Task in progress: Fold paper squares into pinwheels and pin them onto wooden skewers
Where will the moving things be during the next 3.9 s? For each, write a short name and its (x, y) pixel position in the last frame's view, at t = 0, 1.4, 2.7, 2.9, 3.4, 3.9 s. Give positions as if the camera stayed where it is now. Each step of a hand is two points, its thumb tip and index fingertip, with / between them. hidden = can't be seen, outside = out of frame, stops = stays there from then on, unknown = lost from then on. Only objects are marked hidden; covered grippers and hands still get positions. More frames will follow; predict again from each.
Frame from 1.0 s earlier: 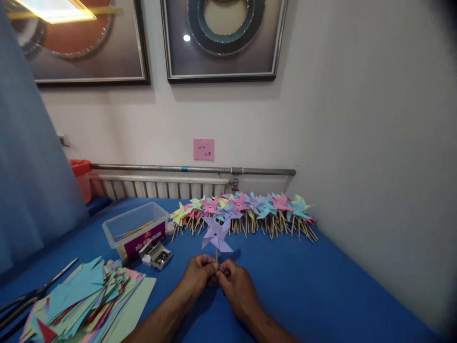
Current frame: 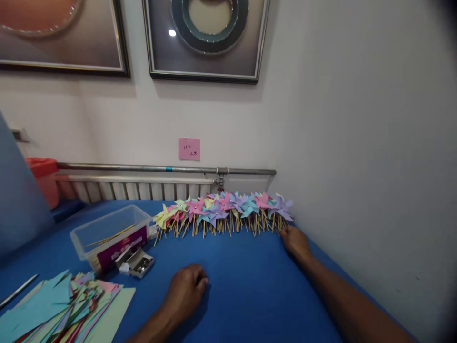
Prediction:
left hand: (204, 277)/(204, 284) (203, 281)/(206, 286) (194, 270)/(196, 276) (194, 271)/(197, 276) (194, 268)/(195, 277) (192, 272)/(197, 275)
right hand: (282, 229)/(279, 234) (282, 232)/(282, 234) (195, 276)/(195, 293) (198, 273)/(201, 293) (201, 264)/(204, 281) (199, 273)/(198, 278)

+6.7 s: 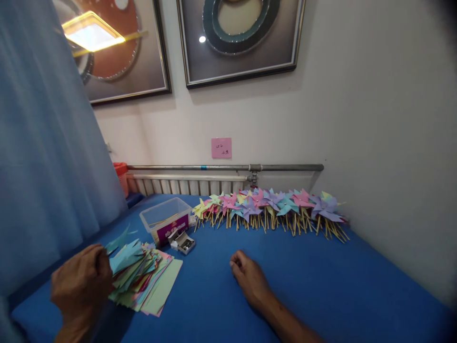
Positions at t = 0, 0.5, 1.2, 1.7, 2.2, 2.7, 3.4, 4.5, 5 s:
light blue paper square: (118, 242) (223, 240) (236, 246) (228, 245) (241, 241) (237, 248) (237, 249) (239, 253) (242, 252)
left hand: (105, 252)/(106, 250) (217, 234)/(211, 236) (229, 239)/(224, 242) (226, 235)/(224, 244) (244, 254)/(247, 254) (232, 241)/(227, 242) (233, 240)/(227, 243) (231, 244)/(227, 246) (231, 247)/(236, 248)
right hand: (233, 262)/(231, 268) (250, 240)/(248, 249) (257, 238)/(255, 237) (240, 248)/(236, 247) (245, 240)/(242, 242) (243, 242)/(239, 241) (246, 239)/(238, 239) (239, 247)/(237, 250) (241, 246)/(238, 248)

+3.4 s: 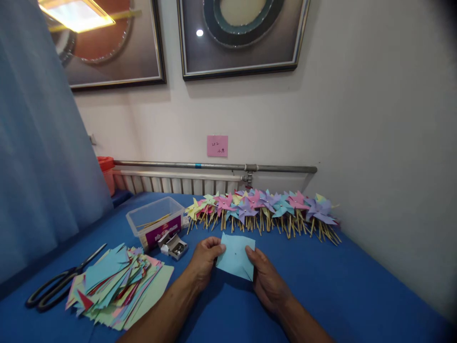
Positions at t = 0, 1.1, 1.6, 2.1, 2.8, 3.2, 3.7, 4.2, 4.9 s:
left hand: (230, 245)/(223, 247) (228, 249)/(223, 251) (227, 251)/(232, 253) (230, 256)/(239, 254) (234, 253)/(231, 257) (232, 247)/(226, 257) (233, 249)/(228, 257) (234, 250)/(226, 257) (234, 254)/(226, 256)
right hand: (244, 244)/(235, 243) (236, 252)/(233, 254) (238, 251)/(234, 253) unknown

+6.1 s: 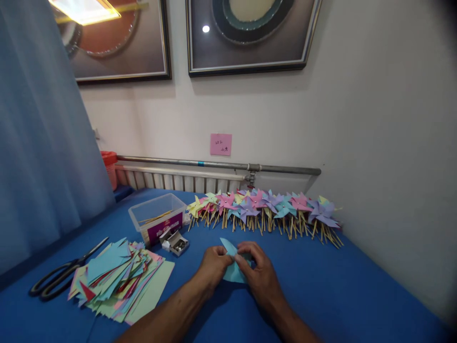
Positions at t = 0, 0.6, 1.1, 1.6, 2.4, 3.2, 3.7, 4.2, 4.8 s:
light blue paper square: (233, 261) (236, 262) (236, 264) (236, 266) (236, 265) (235, 264) (235, 265) (233, 257) (226, 252)
left hand: (236, 258)/(230, 259) (237, 260)/(229, 260) (235, 262)/(229, 261) (238, 262)/(230, 262) (235, 261)/(227, 261) (235, 260)/(227, 261) (238, 259)/(229, 261) (232, 252)/(224, 253) (227, 247)/(218, 248)
right hand: (238, 252)/(239, 254) (239, 249)/(239, 247) (237, 254)/(240, 253) (238, 258)/(236, 250) (238, 253)/(235, 246) (240, 258)/(238, 257) (239, 258)/(237, 247) (243, 248)/(242, 238) (236, 260)/(230, 252)

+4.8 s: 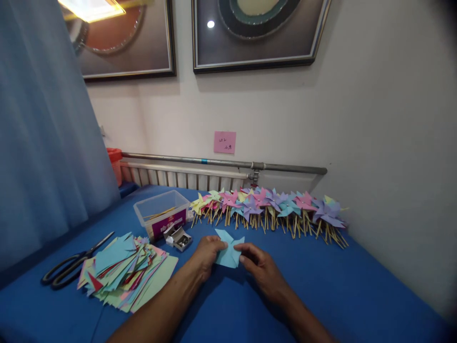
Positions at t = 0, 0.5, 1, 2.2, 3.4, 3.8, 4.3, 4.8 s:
left hand: (231, 244)/(221, 245) (232, 246)/(222, 245) (233, 247)/(225, 249) (237, 253)/(231, 254) (238, 251)/(230, 254) (238, 253)/(229, 254) (232, 246)/(227, 247) (225, 240)/(219, 243)
right hand: (240, 256)/(233, 248) (244, 257)/(236, 254) (241, 251)/(241, 259) (238, 254)/(242, 262) (241, 254)/(243, 261) (241, 255)/(243, 261) (238, 256)/(236, 237) (235, 263)/(227, 252)

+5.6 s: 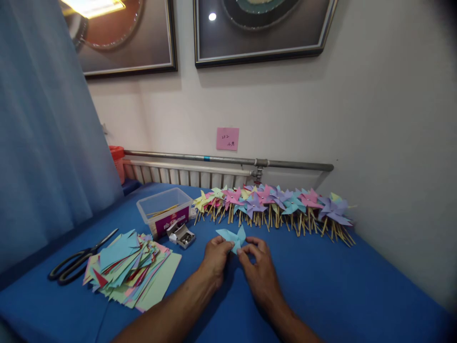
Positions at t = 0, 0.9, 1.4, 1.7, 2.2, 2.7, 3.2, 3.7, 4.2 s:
light blue paper square: (235, 240) (237, 242) (238, 244) (238, 243) (241, 248) (245, 247) (246, 248) stops
left hand: (236, 242)/(229, 245) (239, 246)/(234, 246) (240, 247)/(234, 249) (240, 246)/(234, 248) (243, 248)/(237, 249) (240, 244)/(236, 249) (184, 231)/(186, 235) (186, 236)/(186, 235) (185, 238)/(184, 237)
right hand: (239, 248)/(238, 255) (241, 250)/(239, 257) (240, 252)/(241, 261) (240, 251)/(242, 252) (240, 246)/(238, 243) (246, 245)/(243, 245) (247, 245)/(245, 249) stops

